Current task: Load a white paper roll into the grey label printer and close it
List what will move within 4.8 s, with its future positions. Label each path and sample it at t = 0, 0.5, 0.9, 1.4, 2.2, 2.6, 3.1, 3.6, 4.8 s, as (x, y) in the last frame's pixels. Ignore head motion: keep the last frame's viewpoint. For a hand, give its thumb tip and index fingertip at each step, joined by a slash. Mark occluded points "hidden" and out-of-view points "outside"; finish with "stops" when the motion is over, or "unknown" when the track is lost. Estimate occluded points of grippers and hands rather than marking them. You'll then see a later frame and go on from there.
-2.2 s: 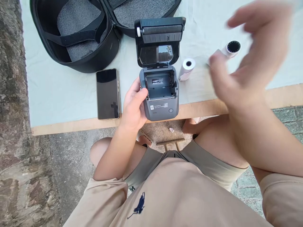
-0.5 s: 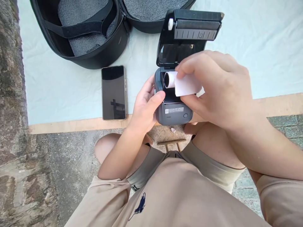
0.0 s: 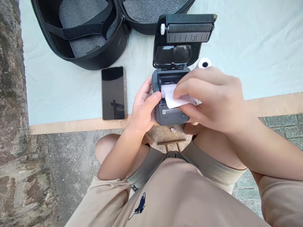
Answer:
grey label printer: (171, 96) (173, 93) (177, 95) (175, 97) (175, 97) (175, 93) (176, 93) (173, 93) (176, 94)
thin white paper roll with wide black core: (174, 93) (176, 95) (178, 97) (178, 116) (179, 114) (178, 111) (176, 111) (176, 92) (251, 50)
left hand: (161, 88)/(164, 76) (172, 107)/(159, 68) (177, 112)/(164, 68) (172, 115)/(158, 71) (151, 85)/(160, 70) (149, 81)/(155, 65) (150, 79)/(163, 71) (165, 88)/(169, 76) (166, 90)/(171, 77)
right hand: (180, 94)/(177, 99) (181, 102)/(178, 97) (205, 72)/(219, 10) (186, 100)/(181, 86) (183, 96)/(174, 79) (184, 97)/(174, 74) (186, 98)/(183, 68) (185, 78)/(184, 76) (222, 62)/(234, 52)

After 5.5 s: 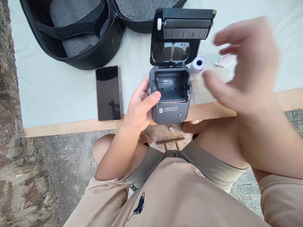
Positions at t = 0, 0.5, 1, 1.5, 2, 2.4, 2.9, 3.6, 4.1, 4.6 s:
thick white paper roll with narrow core: (197, 67) (190, 73) (179, 83) (174, 83) (171, 86) (164, 95) (171, 97) (172, 114) (172, 117) (173, 115)
left hand: (159, 91)/(165, 77) (160, 94)/(163, 78) (159, 92)/(163, 79) (160, 92)/(163, 77) (162, 95)/(161, 77) (163, 104)/(157, 75) (166, 108)/(148, 65) (169, 115)/(154, 70) (164, 98)/(154, 68) (143, 81)/(153, 67)

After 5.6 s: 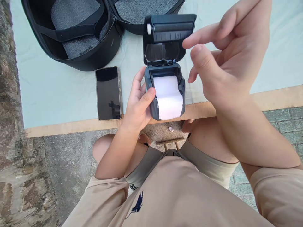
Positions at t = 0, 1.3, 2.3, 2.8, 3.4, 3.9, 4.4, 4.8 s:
thin white paper roll with wide black core: (232, 51) (232, 51) (232, 51) (248, 25) (180, 77) (165, 91) (167, 85) (165, 91)
thick white paper roll with narrow core: (166, 89) (224, 53) (198, 72) stops
left hand: (153, 86)/(149, 68) (153, 88)/(151, 70) (154, 88)/(152, 70) (154, 91)/(152, 69) (154, 90)/(153, 71) (147, 86)/(151, 70) (152, 89)/(151, 70) (153, 89)/(152, 69)
right hand: (196, 39)/(212, 45) (212, 54)/(212, 51) (232, 61)/(235, 28) (239, 44)/(256, 7) (180, 87)/(168, 70) (169, 90)/(159, 88) (169, 85)/(167, 86) (171, 96)/(170, 102)

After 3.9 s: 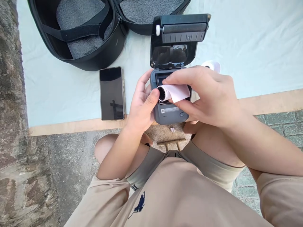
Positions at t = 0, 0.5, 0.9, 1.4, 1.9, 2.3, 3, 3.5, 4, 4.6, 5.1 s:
thin white paper roll with wide black core: (172, 92) (173, 86) (171, 93) (174, 95) (176, 108) (174, 117) (174, 113) (169, 113) (171, 92) (170, 92) (225, 67)
left hand: (153, 87)/(156, 71) (157, 90)/(156, 70) (158, 90)/(157, 70) (170, 114)/(155, 69) (174, 121)/(144, 61) (167, 105)/(162, 76) (143, 76)/(166, 71) (140, 81)/(161, 82) (154, 84)/(163, 80) (155, 85)/(164, 81) (154, 86)/(163, 85)
right hand: (175, 91)/(165, 89) (175, 86)/(172, 87) (177, 97)/(175, 103) (202, 79)/(200, 57) (187, 96)/(184, 87) (180, 104)/(173, 79) (180, 95)/(173, 74) (175, 105)/(167, 75) (213, 58)/(220, 45) (178, 92)/(170, 83) unknown

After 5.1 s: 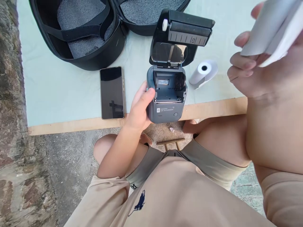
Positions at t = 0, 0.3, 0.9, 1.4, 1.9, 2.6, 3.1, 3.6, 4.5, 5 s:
thin white paper roll with wide black core: (221, 66) (265, 45) (243, 56) stops
thick white paper roll with narrow core: (201, 73) (201, 73) (201, 73) (204, 68) (189, 81) (175, 80) (170, 83) (167, 92) (164, 94) (169, 97)
left hand: (153, 84)/(163, 83) (153, 84)/(163, 79) (152, 83)/(164, 82) (154, 85)/(163, 84) (154, 85)/(163, 82) (156, 85)/(164, 81) (155, 86)/(163, 80) (158, 89)/(160, 80) (163, 100)/(151, 69) (169, 104)/(156, 71)

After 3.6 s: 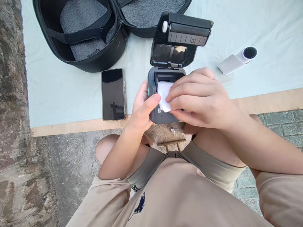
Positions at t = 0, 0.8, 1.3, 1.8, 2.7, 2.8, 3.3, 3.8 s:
thick white paper roll with narrow core: (168, 93) (165, 95) (170, 99) (170, 113) (170, 113) (168, 112) (170, 93) (170, 93)
left hand: (159, 91)/(161, 82) (164, 102)/(152, 71) (170, 106)/(157, 73) (164, 110)/(154, 74) (142, 77)/(162, 79) (142, 76)/(161, 80) (158, 85)/(163, 73) (159, 83)/(166, 75)
right hand: (170, 108)/(174, 108) (172, 99)/(177, 76) (187, 82)/(182, 60) (174, 93)/(171, 66) (173, 99)/(169, 69) (172, 103)/(167, 69) (197, 53)/(206, 52) (173, 90)/(171, 82)

